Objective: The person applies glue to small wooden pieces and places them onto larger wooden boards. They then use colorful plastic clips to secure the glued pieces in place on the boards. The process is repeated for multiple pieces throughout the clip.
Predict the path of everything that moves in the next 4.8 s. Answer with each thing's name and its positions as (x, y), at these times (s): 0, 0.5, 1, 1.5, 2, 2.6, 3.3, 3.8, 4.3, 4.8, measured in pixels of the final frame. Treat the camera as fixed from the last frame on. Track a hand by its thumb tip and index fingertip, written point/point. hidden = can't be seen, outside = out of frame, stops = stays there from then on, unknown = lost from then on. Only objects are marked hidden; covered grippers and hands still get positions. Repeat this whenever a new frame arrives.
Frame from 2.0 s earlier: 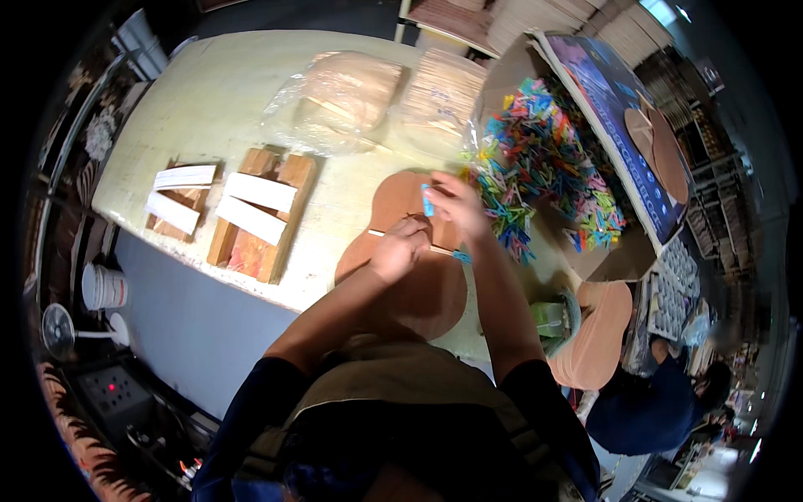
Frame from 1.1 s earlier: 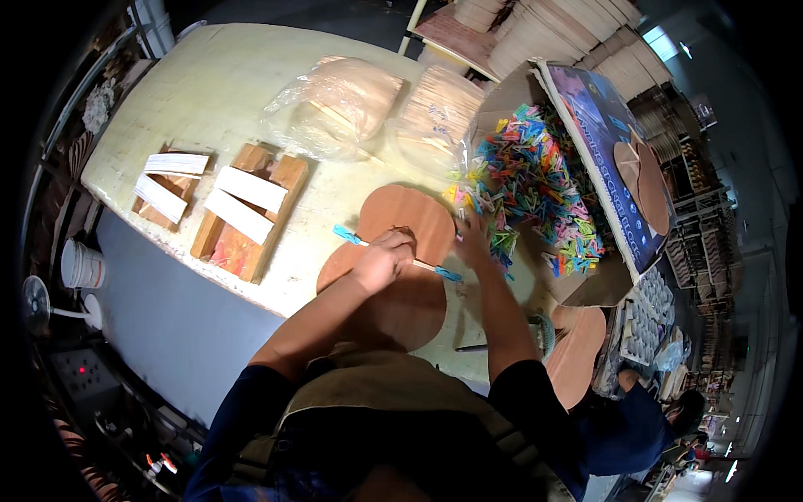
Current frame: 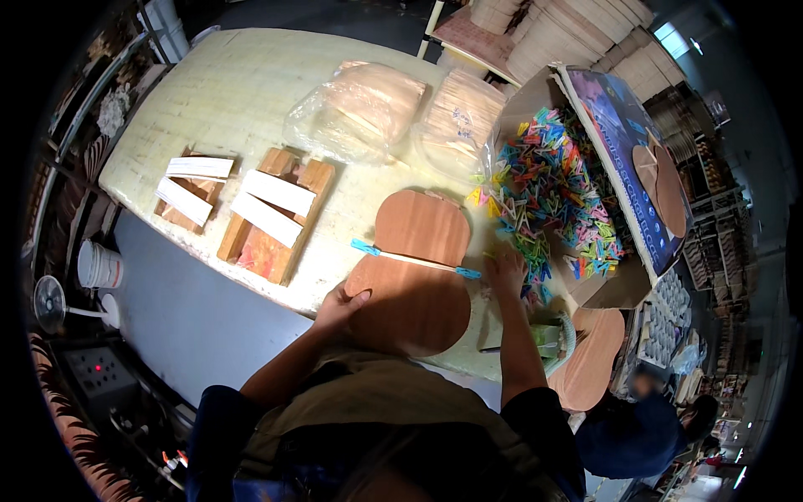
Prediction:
long thin wooden strip: hidden hidden hidden (172, 207) (406, 289) (411, 295) (410, 295) (402, 293) (399, 294) (406, 294)
lime green plastic clip: hidden (505, 279) (503, 291) (502, 322) (483, 320) (469, 320) stops
pink plastic clip: hidden hidden hidden hidden hidden hidden (487, 244) (414, 236) (343, 265) (347, 270)
left hand: (366, 292)/(362, 280) (340, 262)/(322, 247) (180, 216)/(182, 221) (179, 208)/(180, 211) (378, 280)/(377, 279) (406, 292)/(406, 291) (408, 293)/(406, 292) (409, 296)/(408, 294) (408, 296)/(416, 286) (361, 319)/(365, 306)
right hand: (490, 262)/(498, 251) (510, 267)/(513, 264) (508, 286)/(512, 288) (509, 315)/(509, 320) (496, 322)/(494, 320) (480, 323)/(475, 323) (480, 250)/(485, 248) (409, 227)/(408, 223) (342, 257)/(341, 253) (532, 289)/(533, 275)

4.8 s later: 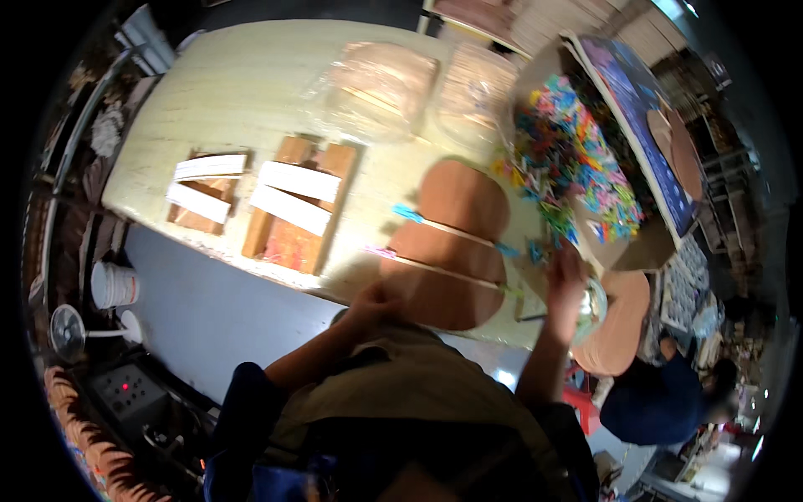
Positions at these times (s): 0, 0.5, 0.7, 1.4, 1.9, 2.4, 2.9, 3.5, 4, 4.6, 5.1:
guitar-shaped wooden board: (448, 246) (243, 81) (257, 96) (262, 102) stops
guitar-shaped wooden board: (617, 321) (617, 321) (617, 321) (609, 314) (643, 337) (474, 255) (450, 244) stops
short thin wooden strip: (455, 232) (236, 64) (254, 89) hidden hidden (256, 95) stops
long thin wooden strip: (443, 271) (242, 82) (260, 99) hidden hidden (261, 113) stops
short thin wooden strip: hidden hidden hidden hidden hidden hidden hidden (269, 205) (457, 234) stops
blue plastic clip: (406, 215) (194, 90) hidden hidden hidden (222, 114) stops
blue plastic clip: (506, 250) (274, 43) hidden hidden hidden (291, 76) stops
lime green plastic clip: (512, 291) (297, 52) hidden hidden hidden hidden hidden hidden (304, 88) stops
pink plastic clip: (381, 252) (187, 117) hidden hidden hidden (217, 140) stops
blue plastic clip: hidden hidden hidden hidden hidden hidden hidden (535, 241) (512, 246) stops
white plastic clip: hidden hidden hidden hidden hidden hidden hidden hidden hidden (544, 234) (477, 201)
left hand: (400, 301)/(402, 287) (220, 125)/(213, 123) (223, 111)/(232, 109) (551, 358)/(579, 351) (572, 365)/(602, 349) (420, 271)/(413, 253) (346, 243)/(332, 234) (276, 213)/(277, 214) (463, 233)/(464, 234) (459, 234)/(461, 236) (466, 234)/(466, 235)
right hand: (566, 256)/(564, 242) (589, 334)/(589, 323) (583, 362)/(585, 353) (609, 345)/(626, 354) (643, 391)/(643, 389) (512, 310)/(515, 308) (522, 246)/(530, 245) (525, 241)/(532, 238) (514, 247)/(513, 245) (536, 234)/(544, 233) (478, 186)/(489, 180)

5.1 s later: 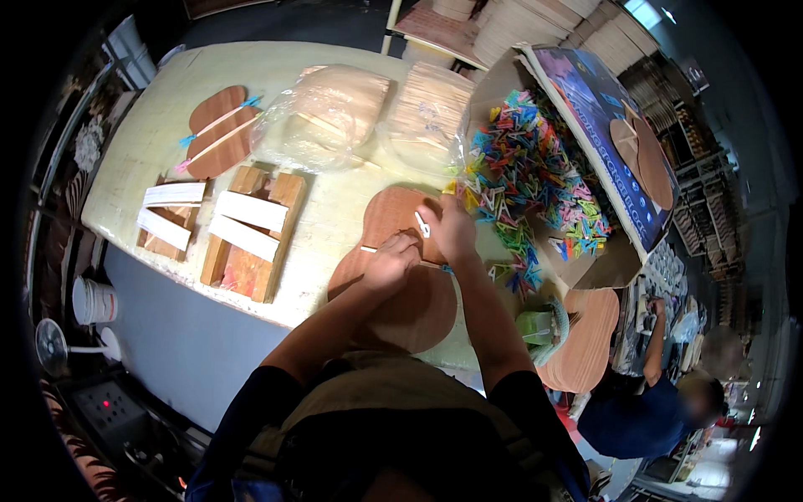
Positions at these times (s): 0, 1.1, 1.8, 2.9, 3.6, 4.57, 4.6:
long thin wooden strip: hidden hidden (152, 252) (395, 295) (394, 297) (355, 284) (354, 284)
white plastic clip: (423, 226) (352, 241) (352, 241) (352, 241) (352, 241) hidden hidden
teal plastic clip: hidden hidden hidden (477, 292) (463, 314) stops
pale pink plastic clip: hidden hidden hidden hidden (484, 291) (331, 255) (328, 258)
left hand: (414, 260)/(413, 260) (412, 262)/(412, 261) (176, 243)/(170, 243) (390, 294)/(390, 294) (391, 297)/(392, 296) (395, 292)/(403, 284) (394, 290)/(402, 281)
right hand: (427, 210)/(439, 203) (478, 236)/(489, 223) (478, 264)/(476, 251) (487, 290)/(486, 287) (480, 302)/(480, 297) (324, 244)/(324, 243) (315, 253)/(316, 252)

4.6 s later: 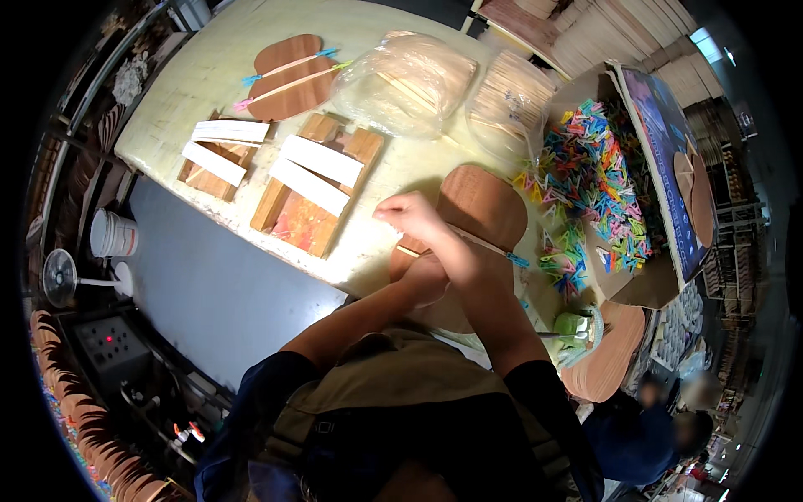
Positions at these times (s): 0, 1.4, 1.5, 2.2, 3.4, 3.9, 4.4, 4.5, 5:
guitar-shaped wooden board: (470, 238) (292, 73) (294, 73) hidden (293, 77) stops
guitar-shaped wooden board: (611, 349) (611, 349) (611, 349) (603, 343) (467, 261) (463, 248) stops
short thin wooden strip: (477, 241) (285, 62) (292, 63) hidden (290, 66) stops
long thin wooden strip: (417, 255) (290, 73) (295, 76) hidden (294, 84) stops
short thin wooden strip: hidden hidden hidden hidden hidden hidden (289, 194) (285, 188) (435, 207)
blue plastic clip: (517, 260) (328, 48) (332, 51) hidden (331, 51) stops
teal plastic clip: (523, 304) (348, 57) (348, 61) hidden hidden hidden (346, 64) stops
pale pink plastic clip: (389, 223) hidden hidden hidden (242, 105) stops
white plastic clip: hidden hidden hidden hidden hidden (517, 233) (531, 248) (533, 252) (525, 263)
left hand: (456, 267)/(465, 260) (261, 98)/(260, 95) (263, 96)/(269, 95) (530, 372)/(559, 371) (406, 259)/(403, 250) (341, 222)/(329, 213) (285, 191)/(288, 193) (289, 192)/(289, 194) (412, 209)/(412, 209)
right hand: (383, 216)/(383, 215) (584, 332)/(578, 319) (578, 341)/(574, 329) (597, 374)/(610, 390) (496, 314)/(495, 307) (513, 239)/(520, 226) (526, 257)/(532, 248) (528, 261)/(533, 252) (533, 266)/(533, 263)

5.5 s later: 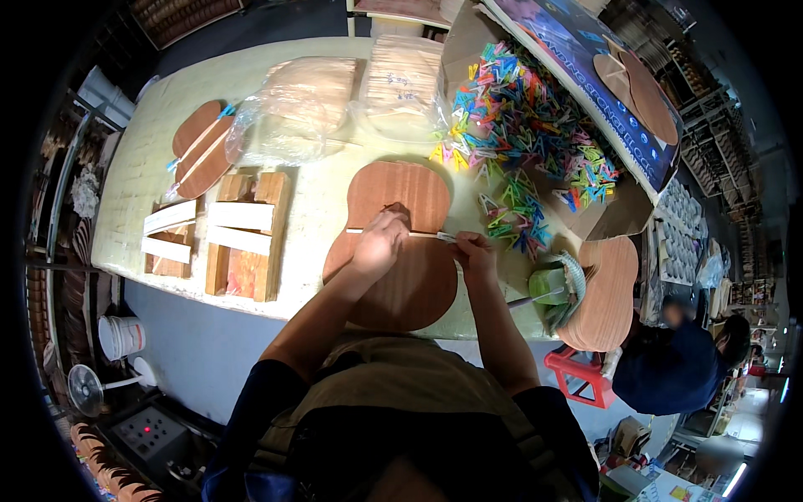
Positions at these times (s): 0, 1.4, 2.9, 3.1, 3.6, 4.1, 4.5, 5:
short thin wooden strip: (394, 232) (374, 227) (393, 232) stops
long thin wooden strip: hidden hidden (176, 218) (346, 255) (393, 274) (392, 274) (392, 274) (347, 267)
lime green plastic clip: hidden hidden hidden (484, 231) (467, 280) (467, 280) (456, 283) (456, 283)
mint green plastic clip: hidden hidden hidden hidden hidden hidden (410, 199) (317, 261)
left hand: (402, 233)/(402, 234) (408, 232)/(412, 226) (184, 237)/(186, 239) (322, 256)/(320, 258) (383, 275)/(383, 273) (382, 274)/(382, 275) (384, 271)/(384, 271) (384, 271)/(392, 262)
right hand: (460, 238)/(461, 235) (335, 222)/(334, 217) (489, 245)/(496, 243) (485, 235)/(495, 233) (482, 281)/(480, 279) (472, 288)/(470, 275) (414, 208)/(417, 197) (304, 258)/(302, 255)

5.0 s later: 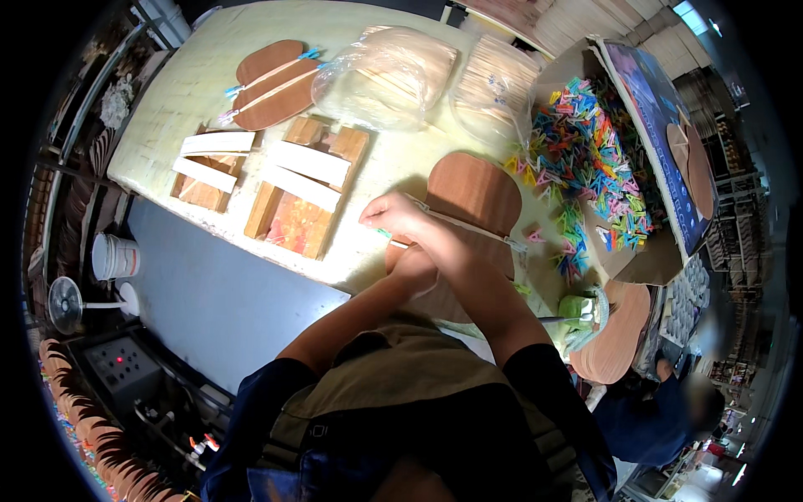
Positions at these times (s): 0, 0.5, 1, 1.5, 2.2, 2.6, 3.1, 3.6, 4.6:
guitar-shaped wooden board: (464, 230) (464, 230) (464, 230) (447, 236) (273, 77) stops
guitar-shaped wooden board: (617, 331) (617, 331) (617, 331) (616, 326) (655, 368) (514, 281) (461, 240) stops
short thin wooden strip: (465, 225) (465, 225) (465, 225) (456, 222) (266, 64) stops
long thin wooden strip: (404, 246) (406, 246) (454, 263) (440, 261) (273, 81) stops
short thin wooden strip: hidden hidden hidden hidden hidden hidden hidden (280, 191) (468, 227)
white plastic clip: (516, 245) (516, 245) (516, 245) (508, 241) (305, 45) stops
white plastic clip: (417, 202) (417, 202) (417, 202) (403, 199) (221, 85) (232, 83) stops
lime green plastic clip: (522, 289) (522, 289) (522, 289) (518, 287) (330, 54) stops
mint green plastic clip: (383, 232) (388, 242) (383, 240) (367, 238) (217, 112) (223, 108) stops
pink plastic clip: hidden hidden hidden hidden hidden hidden hidden (532, 236) (515, 246)
left hand: (439, 259)/(449, 253) (447, 260)/(455, 253) (416, 267)/(418, 262) (393, 292)/(393, 274) (252, 114)/(248, 113) (293, 108)/(270, 101) (410, 237)/(407, 226) (283, 192)/(286, 197) (474, 230)/(474, 230)
right hand: (363, 225)/(360, 221) (376, 234)/(371, 234) (612, 268)/(623, 260) (608, 358)/(618, 369) (629, 409)/(631, 396) (564, 344)/(565, 338) (519, 275)/(518, 275) (525, 231)/(533, 237) (515, 251)/(515, 247)

